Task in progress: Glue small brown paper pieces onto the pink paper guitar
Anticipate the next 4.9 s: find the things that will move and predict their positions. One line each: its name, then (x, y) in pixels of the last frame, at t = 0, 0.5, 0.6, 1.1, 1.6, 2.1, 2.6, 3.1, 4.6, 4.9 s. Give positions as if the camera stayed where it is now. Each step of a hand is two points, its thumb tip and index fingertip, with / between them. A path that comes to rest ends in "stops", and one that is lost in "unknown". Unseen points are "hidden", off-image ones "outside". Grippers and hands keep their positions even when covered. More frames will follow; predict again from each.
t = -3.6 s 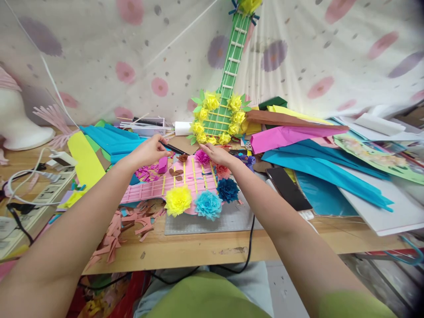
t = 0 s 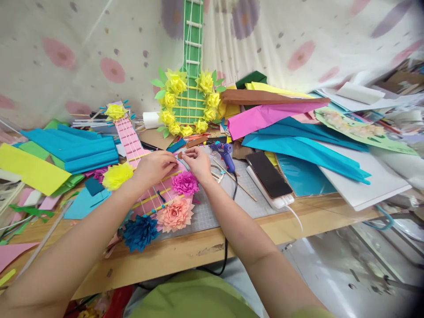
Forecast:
left hand: (175, 163)/(178, 165) (173, 162)/(176, 164) (173, 163)/(176, 164) (173, 162)/(175, 163) (170, 159)/(172, 160) (149, 151)/(149, 150) (158, 159)/(158, 163) (159, 164)/(155, 165) (149, 159)/(141, 163) (145, 159)/(138, 166)
right hand: (182, 156)/(184, 154) (178, 157)/(180, 156) (177, 158)/(180, 157) (182, 160)/(180, 155) (179, 163)/(176, 154) (213, 134)/(217, 131) (220, 146)/(224, 145) (214, 154)/(220, 153) stops

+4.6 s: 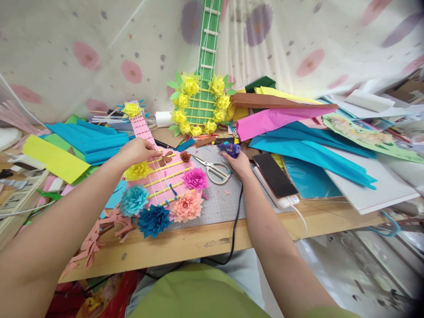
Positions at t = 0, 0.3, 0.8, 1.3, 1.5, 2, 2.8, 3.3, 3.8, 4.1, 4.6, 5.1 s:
blue hot glue gun: (231, 150) (231, 150) (231, 150) (233, 146) (232, 142) (215, 156) (214, 156) (218, 153) (227, 149) stops
small brown paper piece: hidden (157, 156) (157, 155) (158, 148) (164, 150) (176, 156) (177, 157) (180, 157) (192, 156) (194, 146) (202, 148) (190, 154)
left hand: (162, 154)/(155, 158) (158, 154)/(152, 160) (161, 156)/(156, 156) (162, 150)/(156, 150) (172, 152)/(163, 148) (182, 161)/(171, 156) (184, 162)/(173, 157) (187, 162)/(180, 156) (195, 159)/(190, 157) (195, 148)/(193, 148) (203, 149)/(202, 148) (193, 159)/(195, 146)
right hand: (222, 153)/(227, 153) (222, 153)/(227, 153) (223, 155)/(229, 157) (226, 149)/(230, 151) (223, 148)/(224, 152) (206, 164)/(207, 162) (205, 165)/(206, 162) (209, 160)/(212, 162) (220, 153)/(226, 154) (233, 142)/(241, 137) (202, 151)/(203, 151) (202, 157)/(205, 159)

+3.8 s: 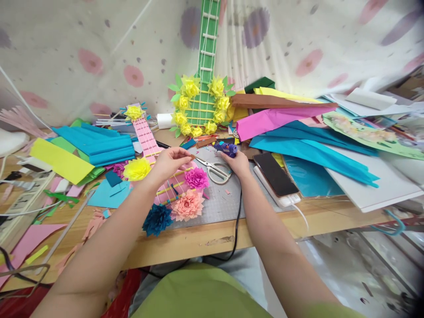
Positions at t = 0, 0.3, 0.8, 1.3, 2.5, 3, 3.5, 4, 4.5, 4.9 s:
small brown paper piece: (193, 156) (195, 146) (202, 148) (191, 154) (188, 156) (188, 156) (188, 156) (189, 155) (186, 156) hidden
left hand: (196, 159)/(191, 157) (195, 148)/(193, 148) (203, 149)/(202, 148) (193, 160)/(195, 147) (188, 158)/(188, 158) (188, 157)/(189, 158) (187, 157)/(189, 158) (188, 157)/(189, 158) (181, 151)/(182, 150) (165, 145)/(166, 145)
right hand: (220, 153)/(226, 154) (233, 142)/(241, 137) (202, 151)/(204, 151) (202, 157)/(205, 159) (190, 165)/(196, 161) (191, 163)/(195, 160) (194, 159)/(192, 161) (193, 161)/(190, 160) (189, 161)/(188, 158) (215, 138)/(217, 140)

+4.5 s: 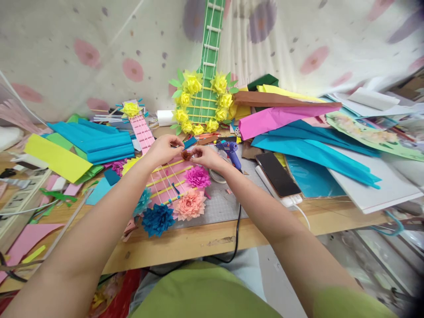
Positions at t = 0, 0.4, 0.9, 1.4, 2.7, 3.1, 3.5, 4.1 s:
blue hot glue gun: (231, 151) (231, 151) (230, 149) (230, 150) (207, 156) (207, 156) (208, 151) (231, 146)
small brown paper piece: hidden (161, 158) (162, 155) (166, 156) (179, 161) (178, 161) (178, 163) (176, 161)
left hand: (183, 149)/(183, 148) (166, 143)/(166, 143) (170, 157)/(165, 158) (171, 161)/(169, 162) (179, 167)/(176, 173) stops
right hand: (191, 160)/(189, 157) (217, 137)/(220, 139) (228, 150)/(231, 150) (223, 152)/(229, 154) (200, 164)/(198, 158) (200, 164)/(198, 158) (202, 158)/(204, 158) (225, 149)/(231, 151)

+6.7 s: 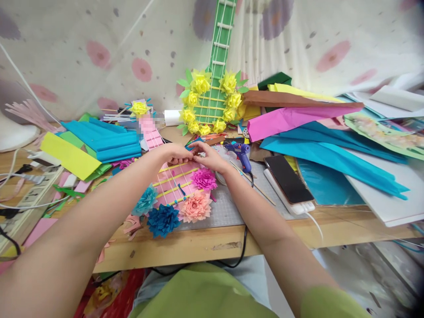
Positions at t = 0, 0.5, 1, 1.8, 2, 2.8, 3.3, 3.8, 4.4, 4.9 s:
small brown paper piece: hidden hidden hidden hidden hidden hidden hidden (163, 158) (168, 157) (172, 155)
left hand: (190, 164)/(186, 161) (190, 164)/(183, 160) (189, 162)/(189, 162) (190, 164)/(190, 164) (189, 163)/(191, 164) (187, 164)/(188, 168) (186, 161)/(192, 161) (162, 143)/(162, 143) (174, 161)/(176, 162) (175, 159)/(174, 165)
right hand: (194, 158)/(188, 149) (194, 158)/(188, 149) (193, 158)/(188, 148) (195, 158)/(188, 148) (194, 158)/(189, 147) (194, 158)/(188, 147) (193, 157)/(189, 147) (238, 133)/(236, 129) (237, 150)/(240, 149) (236, 151)/(240, 149)

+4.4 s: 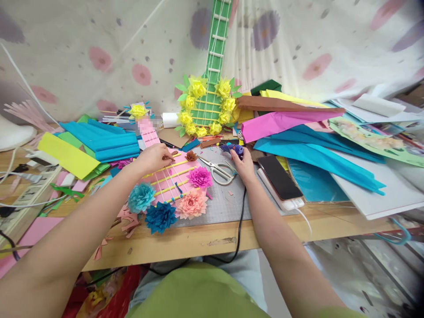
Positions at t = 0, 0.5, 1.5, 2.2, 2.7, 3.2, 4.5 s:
blue hot glue gun: (234, 150) (234, 150) (227, 145) (210, 152) (209, 152) (234, 147) (236, 153)
small brown paper piece: (166, 157) (170, 155) (180, 154) (182, 158) (182, 158) (178, 158) (186, 159)
left hand: (171, 161)/(174, 162) (173, 159)/(172, 164) (186, 158)/(179, 153) (184, 162)/(177, 155) (186, 163)/(178, 156) (182, 162)/(173, 158) (186, 168)/(182, 165)
right hand: (231, 151)/(235, 150) (231, 152)/(235, 150) (219, 151)/(223, 158) (206, 161)/(208, 160) (205, 160)/(210, 161) (228, 148)/(231, 153) (190, 157)/(187, 140)

